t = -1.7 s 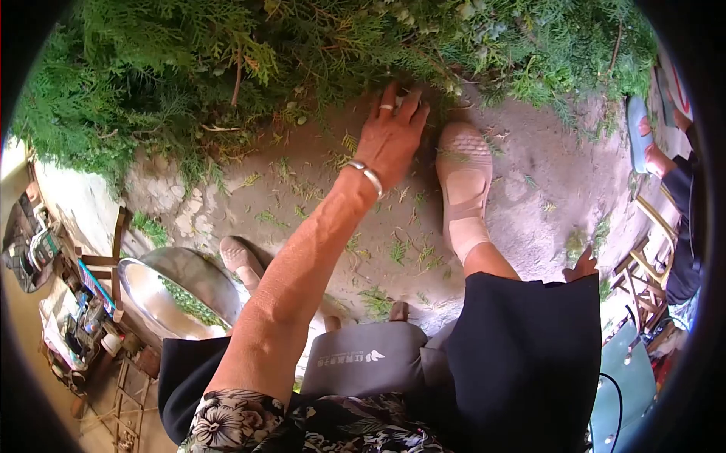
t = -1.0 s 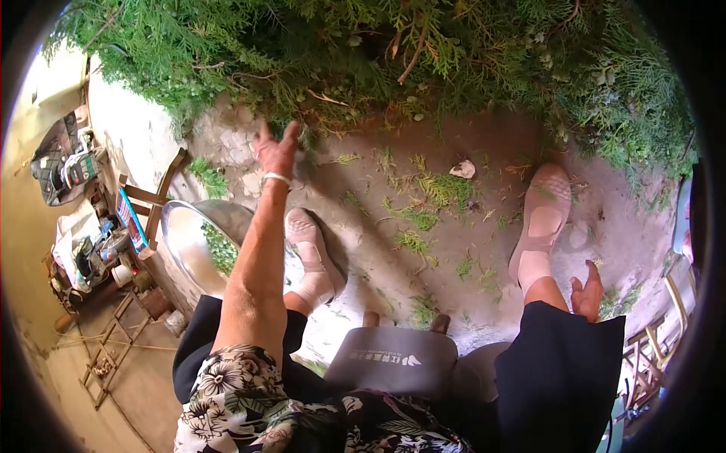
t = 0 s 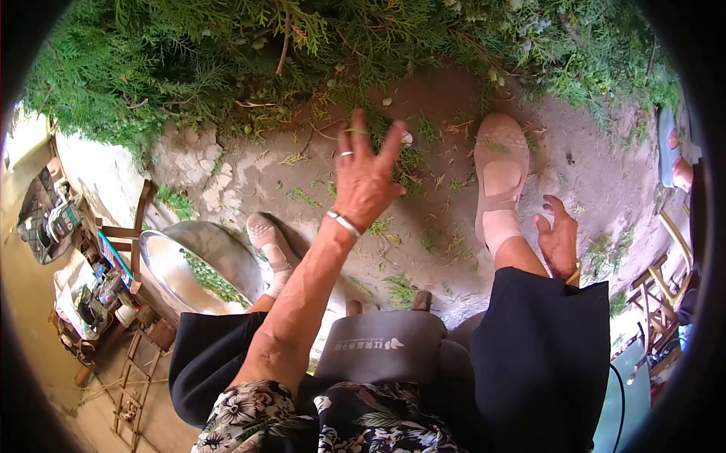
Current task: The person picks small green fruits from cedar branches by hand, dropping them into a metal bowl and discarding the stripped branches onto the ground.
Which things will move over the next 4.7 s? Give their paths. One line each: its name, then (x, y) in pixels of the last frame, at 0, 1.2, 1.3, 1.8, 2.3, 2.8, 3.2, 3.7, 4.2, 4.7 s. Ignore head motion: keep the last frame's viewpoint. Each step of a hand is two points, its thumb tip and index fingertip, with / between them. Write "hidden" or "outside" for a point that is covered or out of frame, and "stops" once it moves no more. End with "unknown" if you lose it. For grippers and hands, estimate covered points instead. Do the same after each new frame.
left hand: (395, 185)/(398, 124) (452, 197)/(442, 173) (410, 197)/(402, 178) (302, 137)/(280, 117) unknown
right hand: (539, 217)/(547, 196) (582, 282)/(608, 255) (569, 254)/(593, 234) (542, 205)/(553, 187) (637, 238)/(650, 205) unknown

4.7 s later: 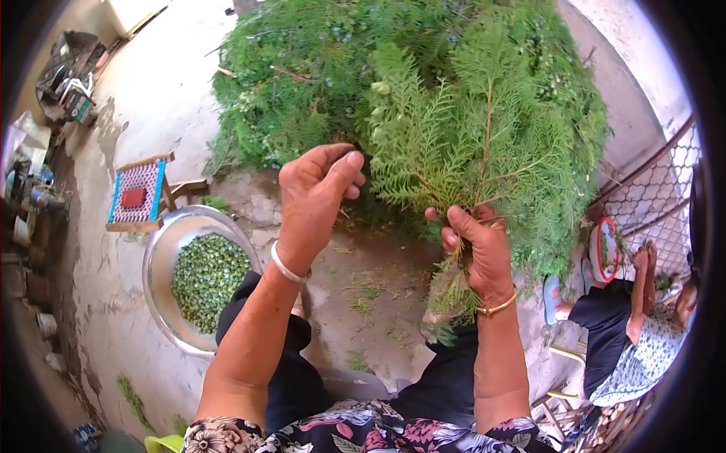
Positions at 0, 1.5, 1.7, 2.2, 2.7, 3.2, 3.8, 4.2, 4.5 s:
large fan-shaped cedar branch: (467, 149) (437, 169) (424, 181) (431, 182) (443, 167) (435, 170) (500, 158) (468, 160) (454, 168)
handful of small green cedar fruits: hidden (291, 164) (311, 168) (299, 165) (281, 157) (338, 176) (302, 181) (371, 207) (345, 188)
left hand: (356, 154)/(357, 155) (282, 134)/(285, 138) (310, 127)/(312, 148) (301, 143)/(299, 143) (267, 122)/(288, 126) (348, 146)/(346, 154) (298, 143)/(309, 146) (386, 175)/(390, 173) (350, 154)/(356, 164)
right hand: (453, 209)/(453, 199) (452, 240)/(446, 221) (440, 251)/(435, 228) (443, 247)/(440, 230) (482, 235)/(479, 219) (461, 247)/(455, 231) (516, 224)/(510, 214) (491, 222)/(486, 217) (475, 223)/(470, 221)

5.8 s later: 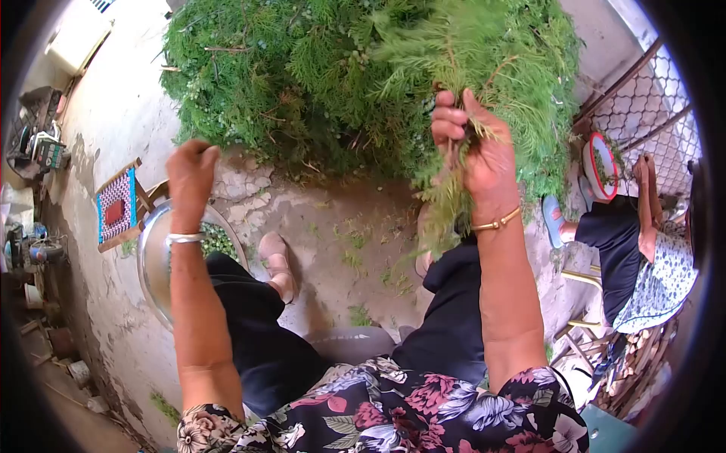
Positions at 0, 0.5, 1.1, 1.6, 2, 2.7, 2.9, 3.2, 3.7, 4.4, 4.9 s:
large fan-shaped cedar branch: (459, 74) (455, 102) (444, 183) (482, 313) (461, 328) (379, 306) (310, 320) (292, 327) (315, 336) (193, 360) (273, 445)
left hand: (210, 151)/(208, 151) (151, 263)/(136, 241) (386, 360)/(389, 337) (289, 381)/(311, 376) (303, 407)/(299, 380) (281, 380)/(271, 376) (292, 383)/(278, 383) (299, 388)/(291, 381) (178, 350)/(174, 336) (255, 388)/(247, 365) (262, 445)/(259, 442)
right hand: (473, 93)/(450, 96) (460, 105)/(438, 103) (450, 184)/(414, 156) (429, 280)/(421, 275) (427, 304)/(423, 297) (337, 358)/(356, 339) (319, 385)/(328, 363) (337, 374)/(331, 366) (326, 392)/(325, 372) (266, 407)/(253, 373) (349, 326)/(353, 294)

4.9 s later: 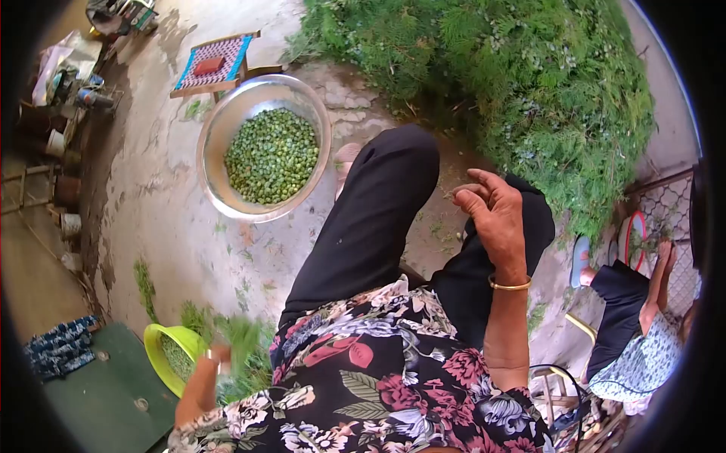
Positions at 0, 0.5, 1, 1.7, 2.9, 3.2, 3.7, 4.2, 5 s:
small cedar sprig: hidden hidden hidden hidden (407, 138) (469, 54) (537, 57) (487, 60) (500, 69)
handful of small blue-green cedar fruits: hidden hidden hidden hidden hidden (486, 26) (541, 30) (461, 38) (482, 58)
left hand: (232, 349)/(230, 345) (268, 270)/(262, 253) (396, 69)/(391, 59) (396, 49)/(389, 55) (409, 151)/(406, 156) (449, 92)/(448, 97) (495, 98)/(491, 89) (438, 11)/(449, 30) (469, 39)/(477, 49)
right hand: (459, 194)/(467, 173) (461, 175)/(469, 154) (498, 122)/(508, 123) (496, 131)/(503, 111) (521, 108)/(531, 120) (505, 90)/(511, 108) (534, 71)/(528, 66) (499, 77)/(500, 77) (496, 73)/(490, 74)

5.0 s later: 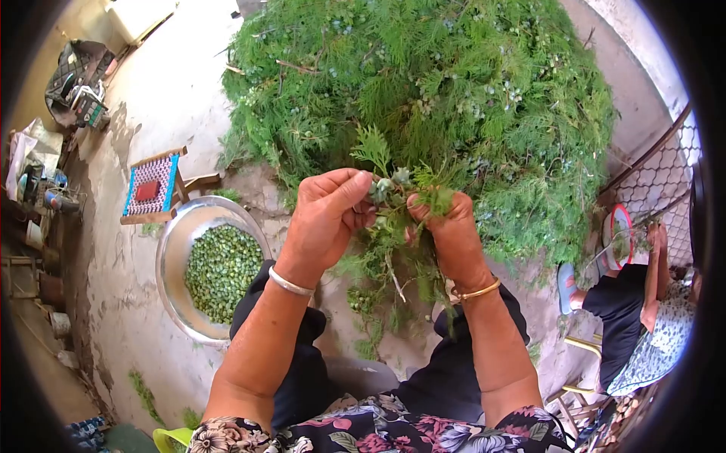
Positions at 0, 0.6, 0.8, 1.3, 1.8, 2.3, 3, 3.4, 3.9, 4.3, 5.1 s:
small cedar sprig: (415, 193) (417, 191) (411, 197) (401, 209) (396, 208) (411, 201) (421, 220) (410, 224) (400, 226) (401, 225) (387, 220)
handful of small blue-green cedar fruits: (389, 186) (396, 184) (379, 190) (367, 201) (323, 185) (336, 205) (354, 232) (357, 232) (354, 232) hidden hidden
left hand: (362, 174)/(379, 179) (377, 186)/(354, 160) (389, 203)/(372, 175) (378, 208)/(365, 186) (323, 172)/(327, 171) (371, 194)/(365, 195) (367, 193)/(378, 202) (368, 195)/(375, 205) (365, 189)/(371, 197) (373, 194)/(373, 200) (309, 184)/(322, 182)
right hand: (409, 202)/(402, 205) (417, 200)/(409, 197) (404, 204)/(400, 208) (400, 215)/(399, 214) (404, 217)/(397, 215) (417, 202)/(406, 198) (428, 203)/(415, 213) (411, 207)/(402, 219) (393, 215)/(390, 237) (399, 214)/(396, 236) (382, 224)/(389, 229)

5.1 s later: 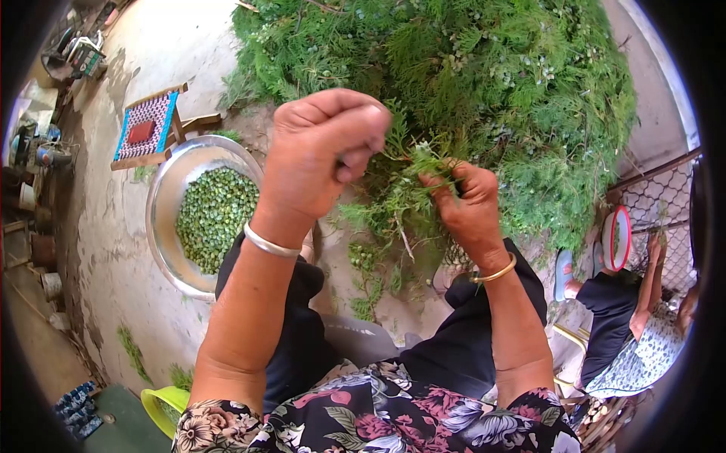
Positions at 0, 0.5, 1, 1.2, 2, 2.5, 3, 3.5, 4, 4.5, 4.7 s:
small cedar sprig: (429, 170) (427, 177) (446, 162) (448, 157) (470, 169) (456, 163) (537, 197) (494, 181) (376, 114) hidden hidden
handful of small blue-green cedar fruits: hidden hidden (354, 132) (385, 150) (392, 169) (403, 191) hidden hidden hidden hidden hidden
left hand: (358, 108)/(373, 108) (407, 157)/(394, 141) (366, 101)/(373, 103) (421, 153)/(414, 152) (406, 137)/(414, 145) (426, 153)/(428, 179) (203, 154)/(206, 147) (444, 254)/(434, 246) (347, 146)/(337, 145) (472, 145)/(460, 152) (389, 199)/(381, 210)
right hand: (423, 173)/(429, 180) (441, 197)/(431, 169) (437, 167)/(434, 175) (442, 161)/(437, 169) (466, 151)/(460, 153) (450, 161)/(443, 165) (553, 148)/(538, 145) (529, 139)/(514, 131) (416, 230)/(415, 225) (463, 227)/(468, 223) (494, 193)/(504, 194)

